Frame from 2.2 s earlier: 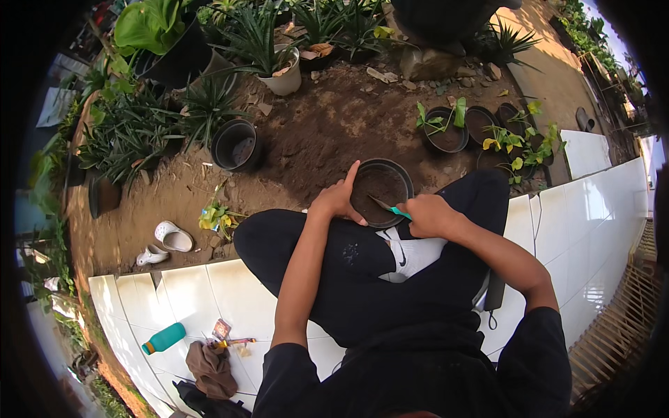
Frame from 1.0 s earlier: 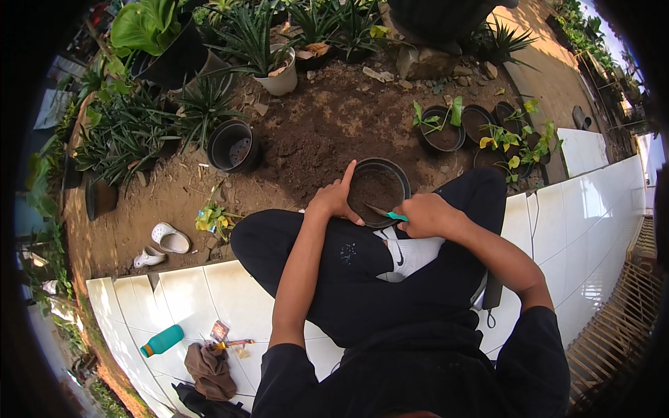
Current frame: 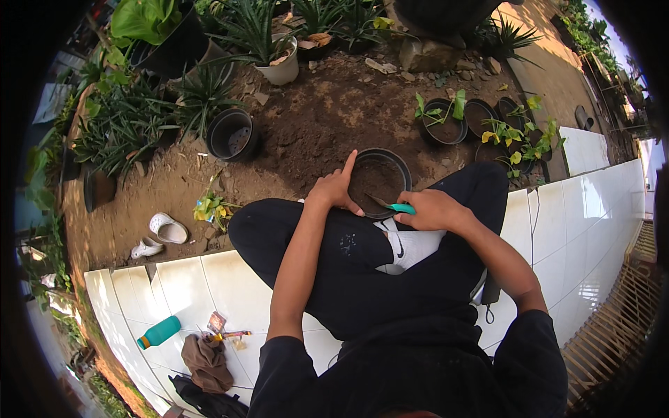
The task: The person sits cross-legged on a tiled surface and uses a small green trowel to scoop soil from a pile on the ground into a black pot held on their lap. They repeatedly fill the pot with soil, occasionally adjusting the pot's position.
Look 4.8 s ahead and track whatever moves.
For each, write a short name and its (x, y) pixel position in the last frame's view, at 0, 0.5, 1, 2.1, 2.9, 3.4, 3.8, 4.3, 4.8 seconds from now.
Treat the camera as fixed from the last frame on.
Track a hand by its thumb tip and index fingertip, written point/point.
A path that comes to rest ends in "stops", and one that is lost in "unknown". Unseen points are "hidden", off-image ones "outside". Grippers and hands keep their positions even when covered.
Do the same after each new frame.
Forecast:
right hand: (400, 220)/(405, 208) (408, 213)/(407, 202) (415, 203)/(409, 197) (411, 209)/(407, 205) (407, 210)/(406, 205) (406, 213)/(405, 203) (406, 214)/(405, 203) (412, 208)/(406, 200) (413, 206)/(407, 200)

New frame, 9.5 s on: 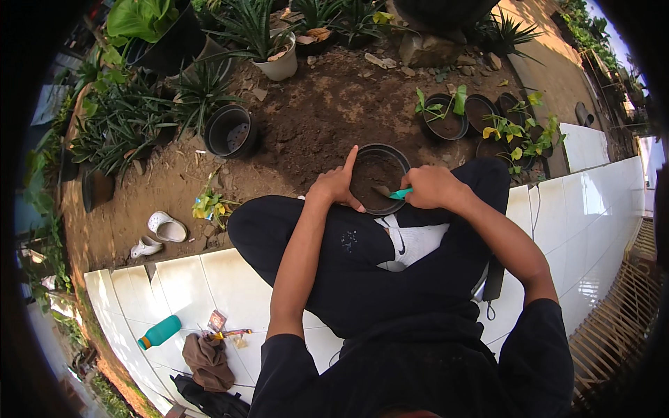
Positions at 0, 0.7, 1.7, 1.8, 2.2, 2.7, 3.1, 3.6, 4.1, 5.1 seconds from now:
small trowel with green handle: (393, 194) (394, 197) (395, 197) (395, 197) (393, 197) (400, 193) (396, 189) (393, 183) (393, 179) (398, 183)
right hand: (413, 197)/(408, 191) (415, 201)/(410, 195) (412, 201)/(410, 194) (411, 202)/(410, 194) (408, 202)/(410, 193) (425, 193)/(416, 187) (416, 187)/(409, 183) (413, 177)/(406, 174) (411, 179)/(410, 174) (419, 184)/(408, 179)

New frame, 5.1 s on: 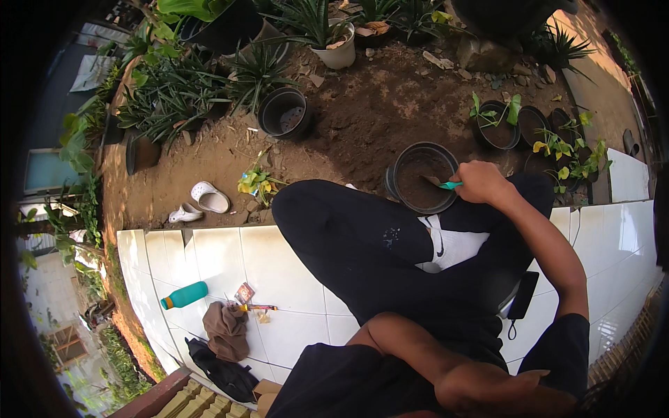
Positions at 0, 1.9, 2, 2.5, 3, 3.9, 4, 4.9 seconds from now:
small trowel with green handle: (444, 185) (446, 189) (442, 187) (442, 187) (442, 183) (462, 140) (459, 122) (394, 68)
left hand: outside (400, 380)/(411, 370) (413, 374)/(411, 364) (396, 191)/(380, 151) (402, 211)/(395, 144) (400, 211)/(392, 150) (401, 211)/(392, 151) (403, 219)/(396, 160)
right hand: (464, 189)/(455, 183) (460, 199)/(458, 195) (457, 199)/(455, 194) (454, 198)/(449, 187) (459, 196)/(452, 182) (486, 138)/(487, 147) (482, 129)/(480, 135) (404, 82)/(404, 75)

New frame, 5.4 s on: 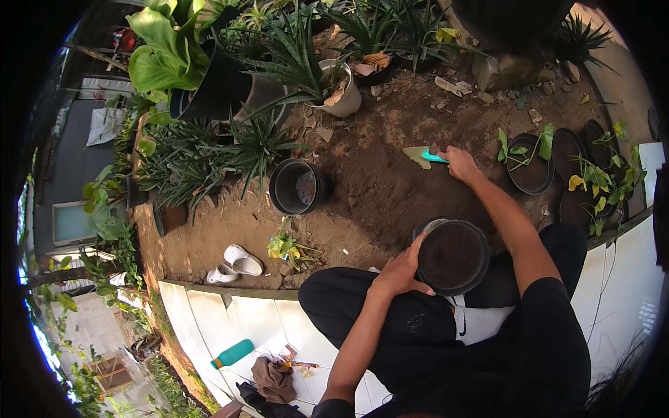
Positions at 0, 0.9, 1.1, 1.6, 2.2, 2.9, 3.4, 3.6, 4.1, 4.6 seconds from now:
small trowel with green handle: (426, 157) (482, 209) (477, 247) (472, 256) (474, 269) (466, 266) (450, 287) (454, 290) (452, 292) (470, 279)
left hand: (429, 295)/(422, 231) (429, 280)/(414, 225) (426, 274)/(406, 228) (439, 270)/(414, 208) (433, 279)/(426, 210) stops
right hand: (452, 166)/(440, 154) (507, 228)/(492, 209) (503, 260)/(492, 244) (478, 241)/(478, 236) (452, 269)/(464, 272) (455, 264)/(470, 268) (435, 300)/(446, 296) (444, 303)/(452, 299) (445, 309)/(453, 302) (465, 296)/(476, 288)

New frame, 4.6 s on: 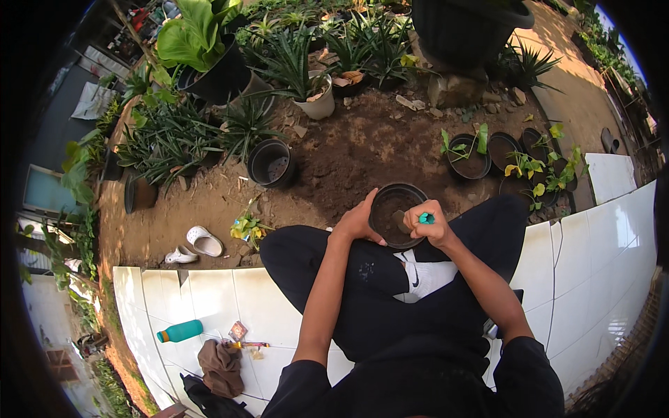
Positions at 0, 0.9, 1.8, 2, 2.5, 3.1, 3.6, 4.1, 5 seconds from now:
small trowel with green handle: (416, 219) (409, 217) (409, 220) (405, 222) (402, 227) (408, 216) stops
right hand: (413, 234)/(422, 229) (401, 230)/(409, 228) (399, 235)/(408, 232) (397, 235)/(407, 234) (392, 241)/(402, 240) (400, 228)/(408, 227) (404, 223)/(415, 222) (413, 225)/(424, 225) (404, 225)/(415, 222)

